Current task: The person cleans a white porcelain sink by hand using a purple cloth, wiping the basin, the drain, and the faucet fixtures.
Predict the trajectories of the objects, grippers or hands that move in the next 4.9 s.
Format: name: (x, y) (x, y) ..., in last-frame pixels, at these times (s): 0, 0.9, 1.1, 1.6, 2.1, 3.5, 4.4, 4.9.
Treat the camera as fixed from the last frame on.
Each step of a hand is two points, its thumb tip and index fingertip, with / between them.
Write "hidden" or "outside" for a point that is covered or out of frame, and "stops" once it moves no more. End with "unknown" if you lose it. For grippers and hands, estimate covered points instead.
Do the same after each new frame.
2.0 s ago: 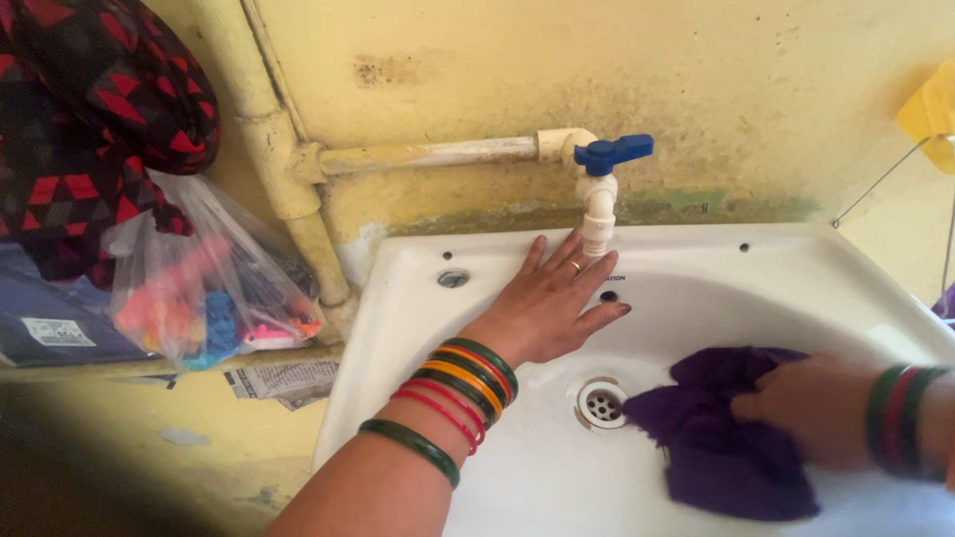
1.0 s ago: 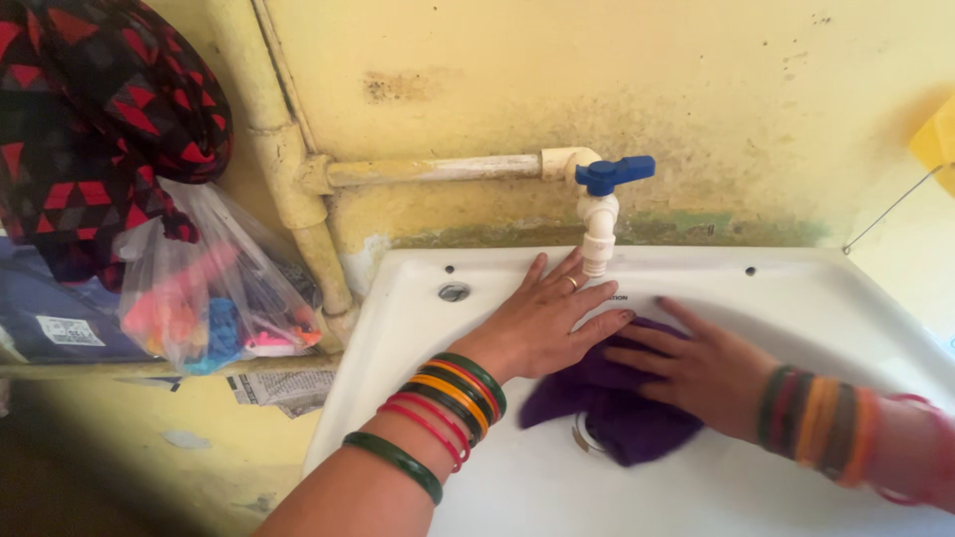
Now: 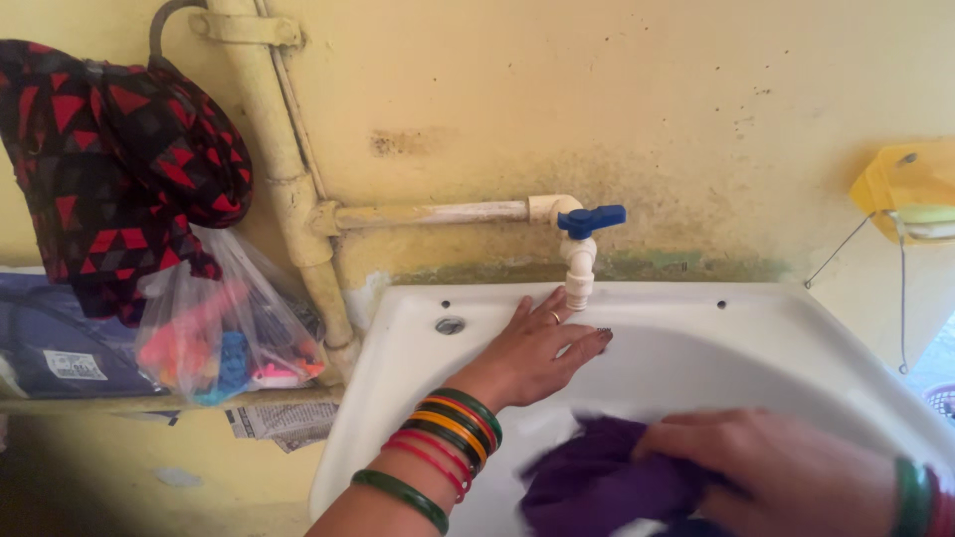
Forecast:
purple cloth: (604, 480) (496, 491) (580, 438) (533, 493) (539, 464) (728, 473) (747, 514) (728, 471)
left hand: (597, 346)/(601, 336) (596, 350)/(587, 338) (601, 353)/(590, 339) (611, 361)/(594, 342) (614, 355)/(596, 335) (607, 356)/(604, 346) (602, 353)/(594, 349) (608, 359)/(595, 351)
right hand: (713, 500)/(648, 470) (524, 491)/(480, 463) (595, 450)/(591, 430) (578, 536)/(581, 530) (584, 467)/(572, 408) (719, 442)/(708, 438) outside (779, 517)/(730, 452)

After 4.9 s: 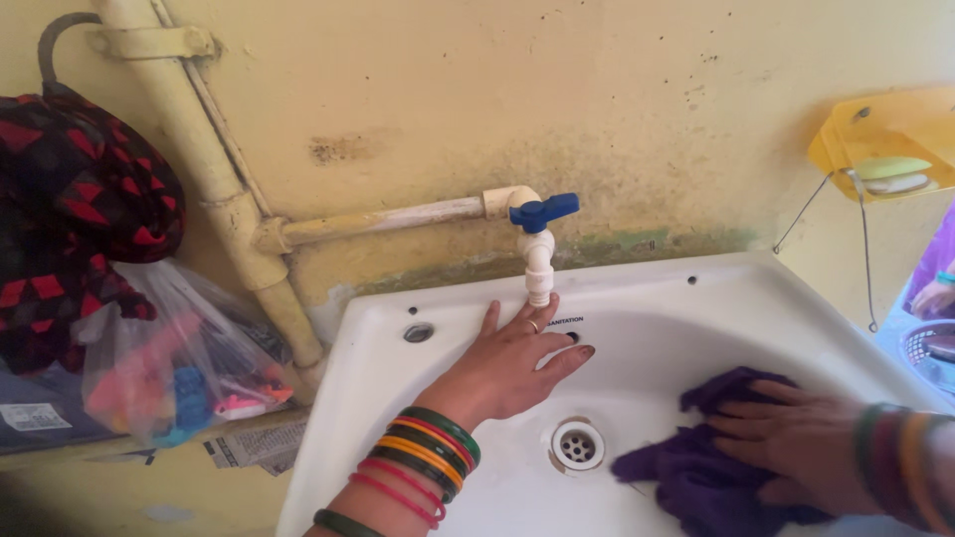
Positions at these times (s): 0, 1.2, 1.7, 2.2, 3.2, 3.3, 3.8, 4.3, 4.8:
purple cloth: (716, 459) (588, 499) (642, 511) (588, 461) (619, 450) (613, 425) (647, 477) (623, 506) (620, 418)
left hand: (583, 357)/(572, 347) (594, 359)/(587, 354) (607, 359)/(598, 351) (587, 314)/(565, 350) (512, 407)/(522, 394) (519, 391)/(526, 379) (568, 489)/(546, 453) (572, 521)/(575, 502) (557, 351)/(566, 363)
right hand: (770, 504)/(717, 439) (605, 505)/(556, 455) (622, 526)/(594, 488) (585, 420)/(574, 391) (603, 409)/(610, 391) (600, 365)/(600, 338) (608, 466)/(623, 442) (640, 527)/(669, 499) (639, 395)/(604, 387)

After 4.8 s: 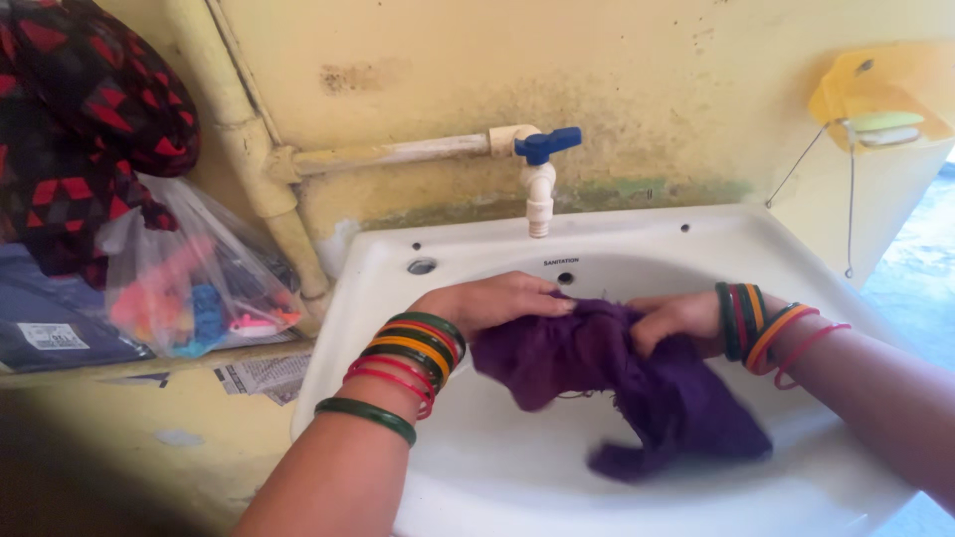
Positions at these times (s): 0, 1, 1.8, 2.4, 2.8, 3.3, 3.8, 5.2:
purple cloth: (619, 373) (670, 396) (663, 448) (636, 394) (612, 404) (641, 385) (652, 472) (577, 416)
left hand: (563, 306)/(571, 321) (650, 454)/(650, 389) (603, 425)/(614, 427) (579, 342)/(595, 345) (586, 386)/(572, 375) (640, 448)/(648, 384) (638, 483)/(642, 481) (540, 438)/(548, 402)
right hand: (639, 353)/(605, 347) (715, 406)/(702, 368) (655, 459)/(655, 439) (650, 379)/(660, 362) (617, 368)/(612, 356) (682, 379)/(664, 365) (701, 459)/(690, 444) (602, 444)/(601, 391)

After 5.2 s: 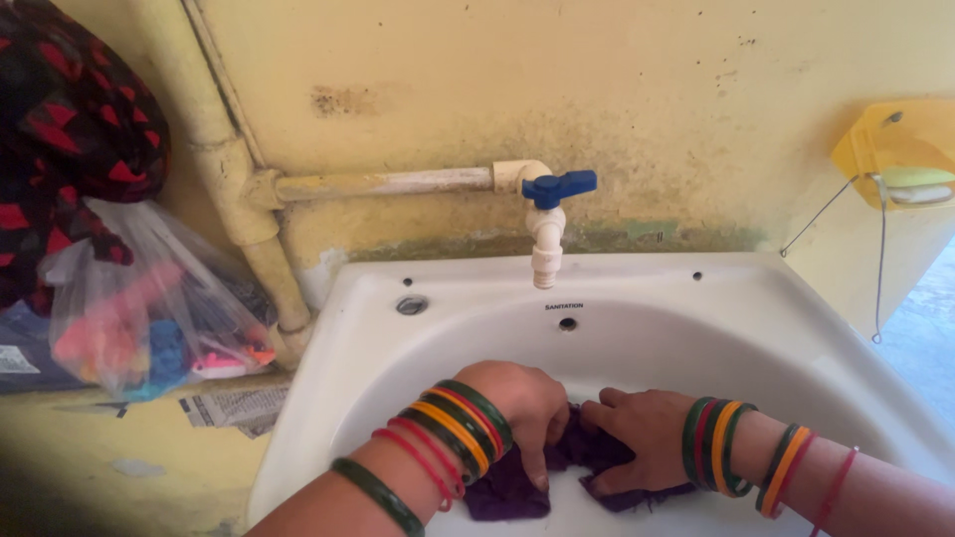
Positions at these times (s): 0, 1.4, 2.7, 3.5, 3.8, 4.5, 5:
purple cloth: (575, 455) (584, 371) (627, 501) (669, 464) (667, 516) (476, 478) (470, 425)
left hand: (534, 481)/(542, 436) (555, 318)/(550, 330) (551, 494)/(577, 478) (618, 490)/(649, 404) (587, 471)/(627, 478) (568, 277)/(544, 299) (537, 275)/(534, 273)
right hand: (602, 489)/(600, 426) (625, 338)/(597, 343) (624, 467)/(626, 469) (684, 472)/(693, 442) (651, 512)/(669, 492) (504, 513)/(420, 495) (477, 416)/(423, 429)

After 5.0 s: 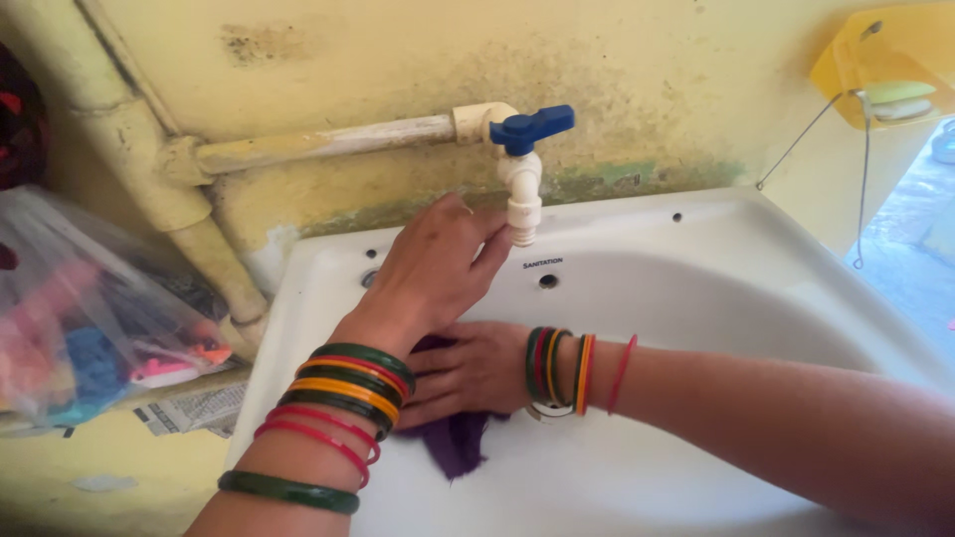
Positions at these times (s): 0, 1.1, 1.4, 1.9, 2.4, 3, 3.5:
purple cloth: (448, 410) (677, 508) outside (830, 495) outside (419, 464) (655, 396)
left hand: (508, 235)/(505, 234) (534, 268)/(527, 283) (525, 281)/(504, 306) (525, 291)/(496, 323) (480, 248)/(470, 270) (465, 256)/(463, 264) (471, 261)/(468, 267)
right hand: (455, 399)/(395, 423) outside/(659, 447) outside/(504, 536) outside/(755, 482) outside (376, 464)/(418, 421) (678, 429)/(612, 394)

